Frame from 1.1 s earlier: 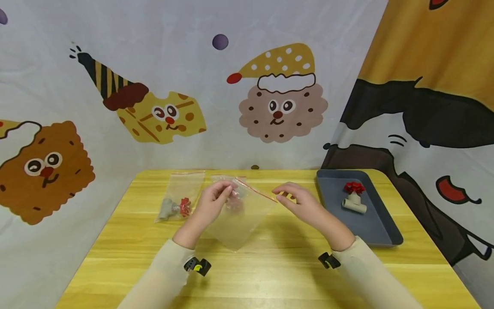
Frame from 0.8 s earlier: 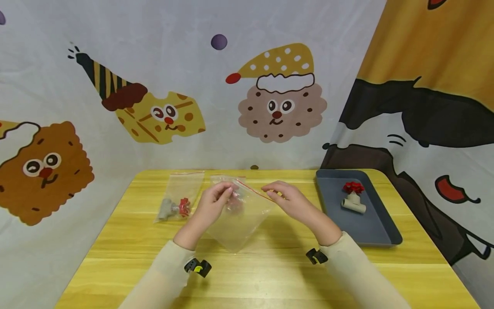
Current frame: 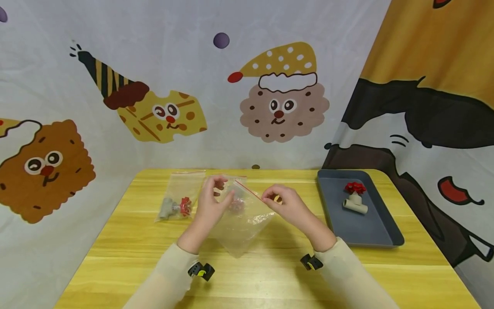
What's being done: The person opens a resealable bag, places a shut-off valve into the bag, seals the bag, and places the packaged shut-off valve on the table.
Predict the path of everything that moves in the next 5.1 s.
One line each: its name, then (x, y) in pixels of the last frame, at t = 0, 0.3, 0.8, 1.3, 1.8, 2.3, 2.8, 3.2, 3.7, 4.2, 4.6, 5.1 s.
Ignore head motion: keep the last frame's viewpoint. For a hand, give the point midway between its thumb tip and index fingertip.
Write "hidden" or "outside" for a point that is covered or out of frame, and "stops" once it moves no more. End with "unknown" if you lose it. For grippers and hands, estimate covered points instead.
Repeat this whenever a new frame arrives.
left hand: (233, 187) (247, 199) (247, 203) (248, 204) (242, 210) (248, 197) (249, 206) (250, 183) (250, 191) (255, 191) (249, 193) (255, 190)

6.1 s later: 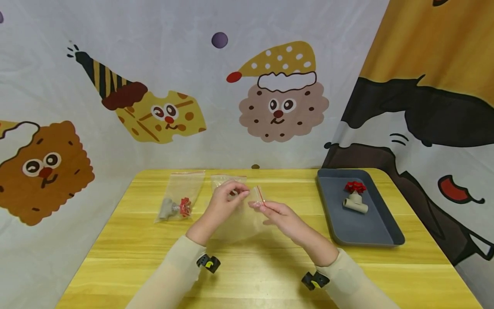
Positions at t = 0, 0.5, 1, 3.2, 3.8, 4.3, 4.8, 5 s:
right hand: (256, 207) (256, 208) (254, 207) (358, 186) unknown

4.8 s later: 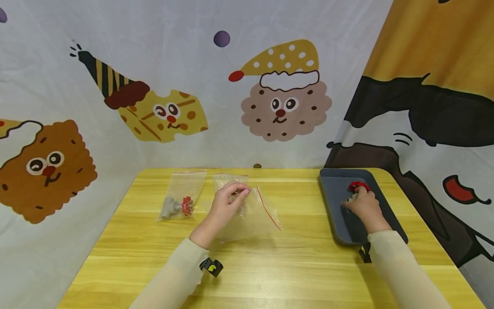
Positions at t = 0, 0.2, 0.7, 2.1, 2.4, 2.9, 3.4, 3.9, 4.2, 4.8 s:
gray shut-off valve with red handwheel: (357, 197) (358, 197) (357, 196) (330, 190) (323, 193) (310, 195) (300, 196) (295, 203) (295, 204) (288, 204)
right hand: (353, 198) (355, 198) (358, 196) (340, 188) (332, 188) (316, 193) (306, 200) (300, 209) (299, 209) (293, 209)

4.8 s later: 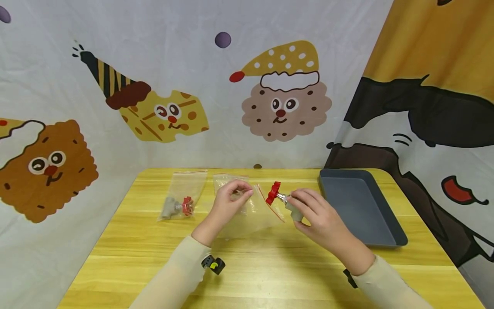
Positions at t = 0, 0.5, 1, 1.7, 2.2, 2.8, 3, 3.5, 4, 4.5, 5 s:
clear resealable bag with red zip strip: (249, 213) (247, 213) (247, 213) (244, 214) (243, 216) (241, 217) (241, 217) (240, 217) (240, 219) (242, 218) (244, 216)
gray shut-off valve with red handwheel: (289, 203) (286, 205) (284, 204) (277, 215) (277, 216) (275, 216) (275, 217) (274, 219) (275, 216) (277, 213) (279, 208)
right hand: (293, 209) (291, 212) (287, 211) (283, 221) (282, 224) (280, 225) (281, 224) (279, 227) (278, 222) (279, 220) (280, 214)

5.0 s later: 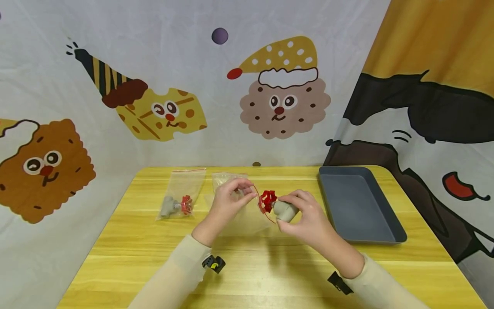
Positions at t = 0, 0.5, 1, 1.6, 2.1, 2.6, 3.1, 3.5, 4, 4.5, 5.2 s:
clear resealable bag with red zip strip: (242, 215) (243, 215) (240, 219) (237, 223) (238, 222) (236, 218) (237, 214) (238, 213) stops
gray shut-off valve with red handwheel: (278, 207) (274, 212) (268, 218) (267, 218) (264, 211) (263, 215) (262, 212) (261, 210) (262, 209) (259, 211) (256, 213)
right hand: (279, 213) (274, 220) (273, 225) (272, 228) (272, 217) (271, 220) (274, 220) (272, 215) (272, 214) (269, 214) (266, 216)

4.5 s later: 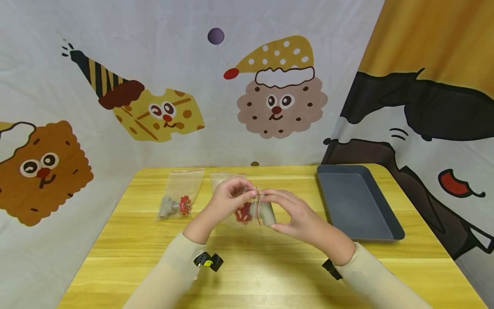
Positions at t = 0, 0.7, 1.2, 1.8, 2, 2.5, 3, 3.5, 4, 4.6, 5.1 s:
clear resealable bag with red zip strip: (237, 212) (239, 214) (243, 216) (248, 217) (248, 217) (247, 216) (245, 214) (245, 214) (248, 212) (254, 212) (256, 212)
gray shut-off valve with red handwheel: (256, 211) (253, 212) (254, 210) (262, 209) (262, 210) (257, 209) (253, 208) (253, 206) (242, 214) (245, 218) (247, 217)
left hand: (256, 193) (255, 188) (251, 184) (252, 185) (252, 186) (253, 187) (250, 184) (249, 184) (245, 184) (246, 186) (249, 188)
right hand: (267, 213) (264, 215) (266, 210) (276, 200) (275, 201) (273, 205) (270, 205) (269, 207) (275, 204) (279, 200) (275, 198)

